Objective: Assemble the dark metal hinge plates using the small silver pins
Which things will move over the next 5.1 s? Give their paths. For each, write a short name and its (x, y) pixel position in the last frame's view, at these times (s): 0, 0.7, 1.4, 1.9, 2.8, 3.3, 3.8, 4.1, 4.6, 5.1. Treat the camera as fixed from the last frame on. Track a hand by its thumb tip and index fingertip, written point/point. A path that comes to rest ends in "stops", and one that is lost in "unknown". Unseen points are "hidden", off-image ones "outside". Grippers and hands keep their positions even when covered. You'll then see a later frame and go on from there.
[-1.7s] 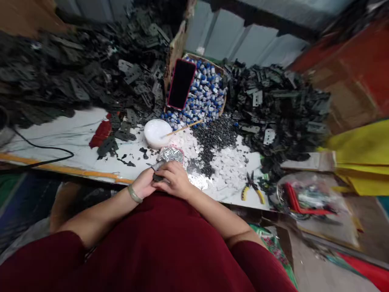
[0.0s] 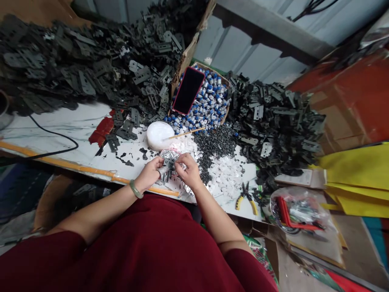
dark metal hinge plate: (168, 170) (167, 171) (166, 171) (166, 174) (170, 180) (172, 178) (171, 180) stops
left hand: (172, 169)/(168, 164) (171, 173)/(168, 168) (167, 173)/(166, 168) (171, 175)/(165, 169) (173, 180)/(168, 175) stops
right hand: (176, 162)/(174, 166) (175, 166)/(174, 168) (174, 166)/(174, 167) (173, 168)/(173, 172) (172, 175)/(173, 178) (186, 166)/(184, 166) (174, 173)/(175, 175) (174, 174)/(174, 176) (184, 157)/(181, 157) (191, 168)/(188, 166)

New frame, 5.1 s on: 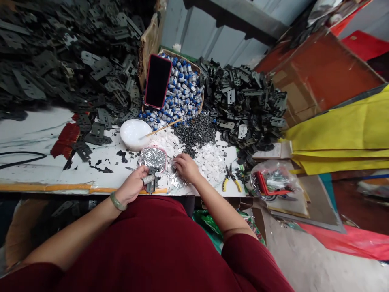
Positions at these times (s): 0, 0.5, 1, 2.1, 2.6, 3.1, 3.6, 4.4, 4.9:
dark metal hinge plate: (151, 179) (152, 180) (150, 178) (154, 185) (156, 181) (153, 180) (146, 187) (143, 166) (135, 169)
left hand: (158, 176)/(152, 173) (158, 177)/(156, 174) (156, 176)/(153, 170) (160, 188)/(157, 176) (162, 184)/(160, 174) (157, 181)/(158, 174) (155, 184)/(150, 178) (148, 165)/(139, 162) (142, 164)/(139, 163)
right hand: (176, 162)/(172, 160) (173, 164)/(173, 164) (160, 172)/(158, 173) (221, 171)/(218, 171) (196, 163)/(195, 163) (159, 171)/(161, 168) (174, 125)/(176, 122) (151, 165)/(148, 167) (176, 110)/(171, 118)

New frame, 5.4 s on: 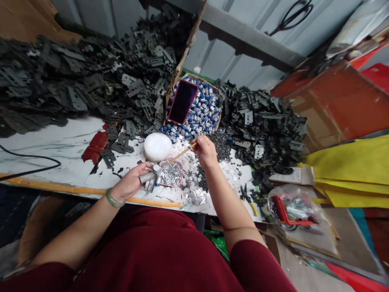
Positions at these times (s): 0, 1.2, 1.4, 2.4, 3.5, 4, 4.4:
wooden applicator stick: (179, 155) (181, 147) stops
dark metal hinge plate: (152, 178) (161, 193) (165, 192) (167, 198) (165, 196) (165, 197) (163, 194)
dark metal hinge cover plate: hidden (245, 146) (210, 162) (169, 193) (166, 192) (167, 195) (165, 192)
left hand: (157, 175)/(155, 169) (169, 190)/(168, 184) (174, 187)/(172, 182) (174, 202)/(174, 192) (168, 198)/(169, 189) (171, 189)/(170, 192) (170, 184)/(172, 188)
right hand: (198, 135)/(194, 141) (244, 144)/(245, 139) (218, 159)/(218, 154) (174, 189)/(177, 197) (169, 186)/(170, 187) (194, 175)/(192, 175) (174, 188)/(169, 186)

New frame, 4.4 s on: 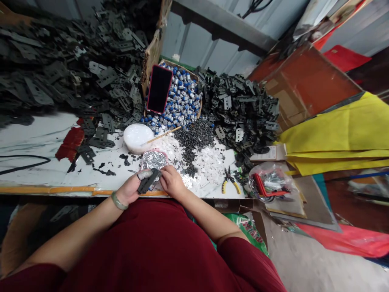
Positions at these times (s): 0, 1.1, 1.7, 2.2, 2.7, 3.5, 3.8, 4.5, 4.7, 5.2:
dark metal hinge plate: (148, 182) (151, 189) (152, 191) (145, 177) (141, 177) (138, 181) (133, 181) (131, 187) stops
dark metal hinge cover plate: (150, 180) (152, 188) (154, 190) (147, 174) (142, 175) (138, 179) (133, 180) (131, 185) stops
left hand: (153, 172)/(155, 175) (154, 191)/(153, 188) (153, 193)/(154, 192) (145, 179)/(145, 170) (145, 166)/(146, 172) (142, 175)/(142, 173) (138, 173)/(139, 169) (137, 187)/(132, 189) (137, 187)/(130, 191) (133, 187)/(134, 184)
right hand: (158, 176)/(154, 175) (158, 181)/(159, 183) (153, 200)/(158, 188) (143, 182)/(151, 184) (148, 173)/(151, 172) (135, 192)/(134, 180) (130, 189)/(129, 179) (129, 184)/(134, 184) (135, 181)/(138, 183) (132, 181)/(137, 184)

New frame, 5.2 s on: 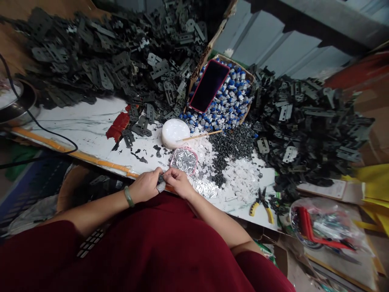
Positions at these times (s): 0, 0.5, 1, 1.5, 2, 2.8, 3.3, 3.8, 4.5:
dark metal hinge plate: (128, 137) (128, 137) (128, 137) (126, 134) (145, 162) (178, 172) (176, 168) (177, 169) (178, 174)
left hand: (161, 181)/(162, 178) (159, 182)/(160, 179) (156, 181)/(157, 176) (136, 136)/(126, 128) (150, 161)/(147, 149) (184, 173)/(181, 168) (183, 169)/(175, 165) (182, 170)/(175, 166) (185, 177)/(182, 170)
right hand: (163, 176)/(166, 179) (162, 178)/(164, 180) (159, 177)/(161, 178) (192, 158)/(190, 157) (187, 158)/(186, 159) (186, 163)/(185, 166) (187, 160)/(185, 161) (184, 162)/(185, 161) (209, 175)/(208, 176)

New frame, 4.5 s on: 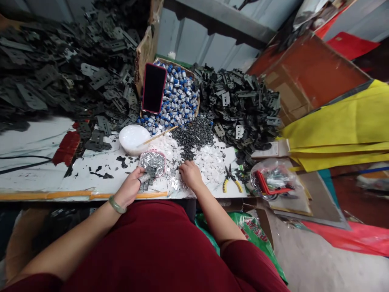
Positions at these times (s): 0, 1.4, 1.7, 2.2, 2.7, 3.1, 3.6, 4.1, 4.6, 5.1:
dark metal hinge plate: (146, 178) (155, 187) (156, 189) (158, 191) (158, 191) (159, 186) (152, 185) (153, 194) (149, 189) (145, 173)
left hand: (152, 177)/(149, 172) (160, 187)/(154, 181) (160, 189)/(154, 183) (160, 192)/(156, 184) (160, 192)/(158, 183) (162, 187)/(160, 179) (157, 186)/(159, 179) (158, 192)/(153, 186) (156, 187)/(150, 181) (151, 171)/(142, 167)
right hand: (180, 168)/(179, 170) (158, 178)/(158, 178) (159, 179)/(159, 180) (169, 179)/(170, 180) (209, 166)/(208, 168) (191, 164)/(191, 168) (162, 175)/(163, 178) (161, 171)/(167, 171) (176, 126)/(176, 123) (150, 175)/(150, 173)

